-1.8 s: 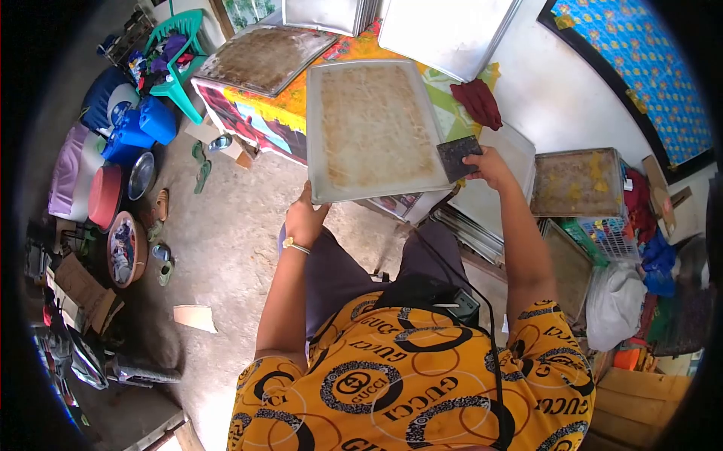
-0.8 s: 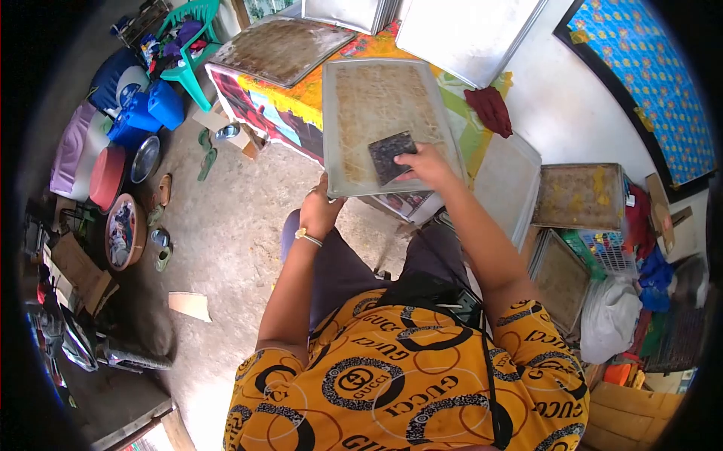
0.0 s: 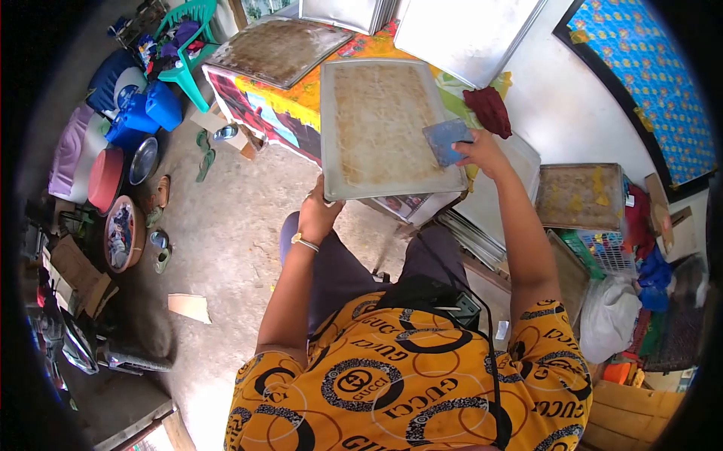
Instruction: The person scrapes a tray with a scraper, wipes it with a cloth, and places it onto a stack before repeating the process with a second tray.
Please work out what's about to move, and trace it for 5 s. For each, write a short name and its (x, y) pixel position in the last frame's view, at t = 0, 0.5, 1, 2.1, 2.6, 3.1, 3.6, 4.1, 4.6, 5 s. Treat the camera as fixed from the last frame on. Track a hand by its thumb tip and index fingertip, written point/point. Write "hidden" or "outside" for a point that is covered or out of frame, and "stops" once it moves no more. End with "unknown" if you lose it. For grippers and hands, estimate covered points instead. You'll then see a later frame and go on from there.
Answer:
stained metal baking tray: (384, 126) (388, 125) (388, 125) (366, 126) (354, 132) (349, 132) (345, 131) (363, 124) (376, 129) (374, 124)
dark square scraper: (448, 142) (464, 140) (466, 122) (471, 131) stops
maroon cloth: (488, 110) (488, 110) (488, 110) (517, 133) (517, 136) (445, 83) (402, 101) (344, 197) (398, 213) (432, 187)
left hand: (341, 200)/(320, 173) (291, 229)/(286, 231) (325, 270)/(301, 244) (301, 186)/(320, 188) (330, 199)/(345, 201) (314, 192)/(330, 185) (316, 187)/(332, 181) (327, 189)/(335, 183) (306, 165)/(319, 163) (308, 160)/(308, 164)
right hand: (455, 144)/(453, 136) (475, 150)/(467, 134) (478, 136)/(473, 119) (535, 125)/(530, 118) (541, 134)/(528, 119) (442, 76)/(446, 65) (391, 107)/(404, 99) (344, 214)/(346, 195) (405, 214)/(402, 210) (453, 171)/(434, 164)

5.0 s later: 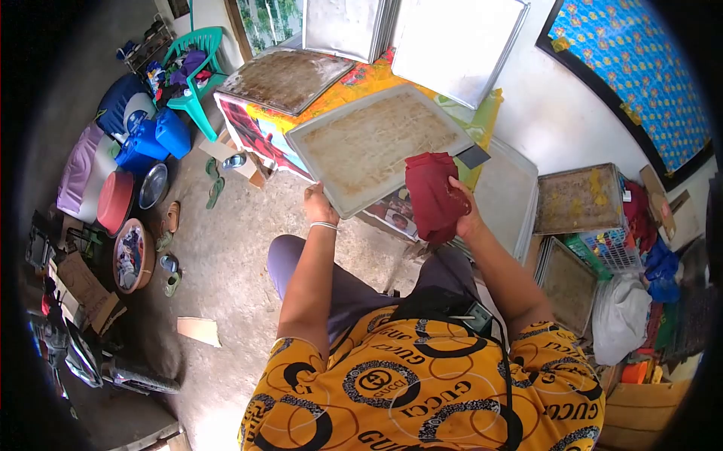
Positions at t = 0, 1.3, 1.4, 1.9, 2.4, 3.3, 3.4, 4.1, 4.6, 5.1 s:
stained metal baking tray: (378, 145) (370, 136) (370, 136) (370, 136) (370, 136) (362, 130) (359, 130) (370, 127) (375, 118) (367, 136)
maroon cloth: (434, 196) (203, 310) (177, 368) (236, 223) (440, 133) (382, 85) (372, 84) (296, 160) (348, 136) (443, 124)
left hand: (319, 180)/(319, 183) (192, 311)/(187, 312) (180, 327)/(179, 332) (227, 238)/(224, 229) (404, 226)/(404, 177) (363, 199)/(384, 179) (363, 198)/(382, 180) (371, 196)/(372, 172) (363, 203)/(372, 176) (291, 278)/(304, 283)
right hand: (452, 179)/(434, 176) (351, 185)/(342, 182) (373, 175)/(366, 174) (361, 185)/(358, 163) (439, 122)/(440, 113) (369, 85)/(388, 72) (357, 85)/(373, 71) (285, 171)/(275, 153) (349, 124)/(341, 126) (451, 114)/(444, 111)

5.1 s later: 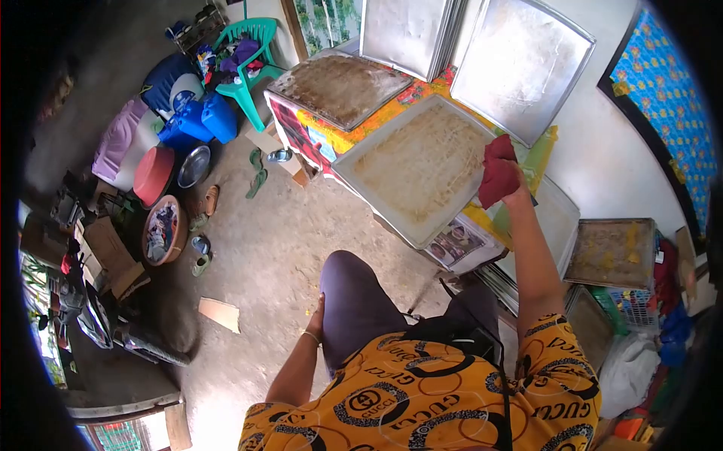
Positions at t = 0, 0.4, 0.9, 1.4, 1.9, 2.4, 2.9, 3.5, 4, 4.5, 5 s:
stained metal baking tray: (418, 167) (418, 167) (417, 162) (422, 160) (422, 157) (427, 164) (427, 164) (433, 162) (398, 104) (351, 164) (325, 225)
maroon cloth: (498, 170) (502, 156) (469, 142) (377, 201) (424, 261) (497, 233) (494, 231) (496, 233) (497, 233) (455, 195) (445, 147)
left hand: (323, 295)/(335, 300) (343, 212)/(348, 214) (349, 181)/(360, 189) (345, 182)/(355, 184) (353, 182)/(366, 192) (331, 264)/(319, 262) (370, 350)/(369, 334) (385, 212)/(409, 194) (328, 108)/(326, 122) (242, 189)/(267, 171) (194, 312)/(216, 274)
right hand: (507, 159)/(500, 154) (511, 141)/(508, 138) (461, 132)/(476, 119) (367, 208)/(361, 181) (432, 267)/(421, 255) (499, 236)/(496, 216) (495, 233)/(497, 211) (497, 235)/(499, 214) (497, 234)/(499, 212) (457, 200)/(464, 168) (446, 130)/(460, 104)

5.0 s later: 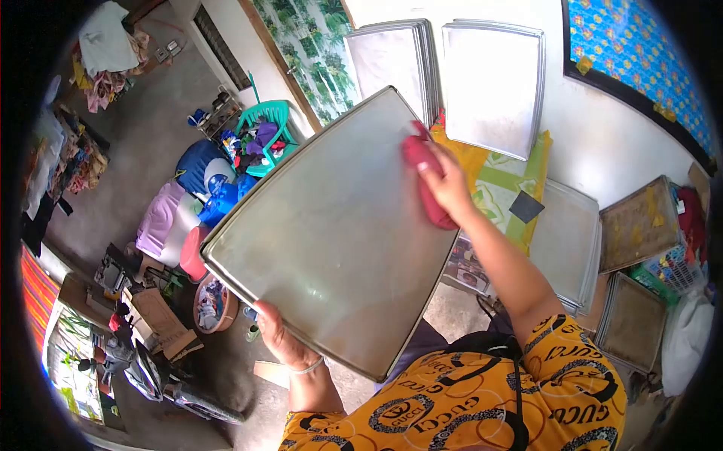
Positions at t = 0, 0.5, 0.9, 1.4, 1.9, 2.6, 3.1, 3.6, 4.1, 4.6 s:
stained metal baking tray: (339, 237) (331, 217) (303, 267) (343, 194) (323, 202) (290, 176) (279, 179) (311, 151) (431, 89) (517, 104)
maroon cloth: (427, 178) (281, 273) (396, 140) (298, 61) (371, 88) (406, 239) (456, 217) (475, 228) stops
left hand: (254, 307)/(271, 281) (261, 317)/(269, 287) (236, 360)/(239, 329) (289, 316)/(295, 295) (277, 283)/(270, 266) (227, 247)/(234, 226) (204, 258)/(210, 234) (230, 238)/(241, 213) (447, 217)/(448, 194) (374, 321)/(362, 312)
right hand: (424, 165)/(429, 142) (280, 302)/(245, 280) (372, 120)/(379, 100) (270, 69)/(259, 18) (353, 76)/(367, 44) (404, 239)/(410, 213) (454, 231)/(446, 205) (444, 240)/(441, 182) (504, 170)/(508, 170) (571, 172)/(567, 168)

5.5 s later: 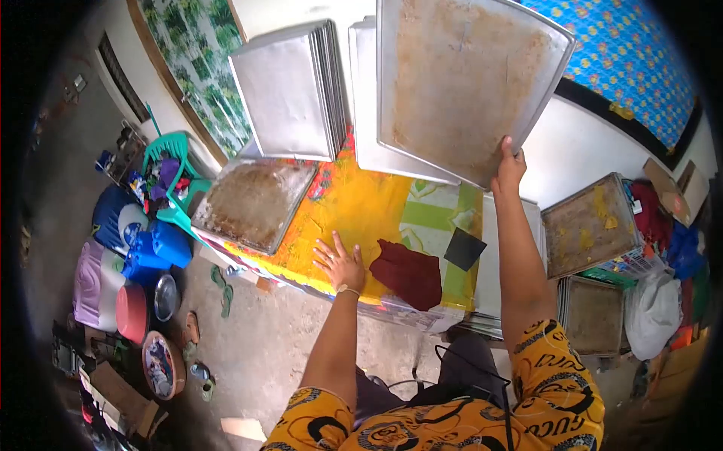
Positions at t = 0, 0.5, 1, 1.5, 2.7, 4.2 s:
stained metal baking tray: (463, 88) (409, 103) (411, 101) (411, 102) (415, 109) (415, 109)
maroon cloth: (407, 274) (407, 274) (407, 274) (407, 274) (407, 274) (449, 329)
left hand: (357, 248)/(334, 233) (353, 248)/(330, 237) (353, 249)/(332, 240) (352, 249)/(332, 240) (353, 392)/(340, 378) (348, 416)/(332, 403)
right hand: (507, 136)/(504, 136) (456, 131)/(463, 137) (444, 150)/(474, 152) (424, 165)/(436, 145) (499, 350)/(503, 350) (475, 341)/(463, 334)

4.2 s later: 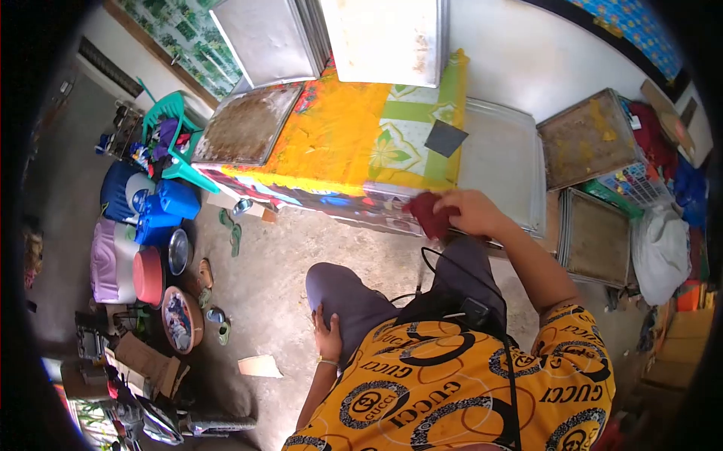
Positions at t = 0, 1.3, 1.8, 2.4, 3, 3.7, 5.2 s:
maroon cloth: (432, 213) (436, 176) stops
plain gray metal baking tray: (499, 163) (499, 163) (500, 166) (554, 142) (561, 138) (390, 147) (320, 194)
left hand: (335, 316)/(321, 304) (341, 312)/(328, 302) (341, 310)/(329, 300) (341, 310)/(328, 299) (339, 312)/(323, 300) (371, 310)/(355, 293) (308, 280)/(321, 252)
right hand: (454, 218)/(440, 209) (533, 228)/(529, 228) (536, 210)/(531, 211) (582, 170)/(585, 176) (634, 187)/(632, 191) (502, 149)/(487, 145) (455, 141)/(459, 150)

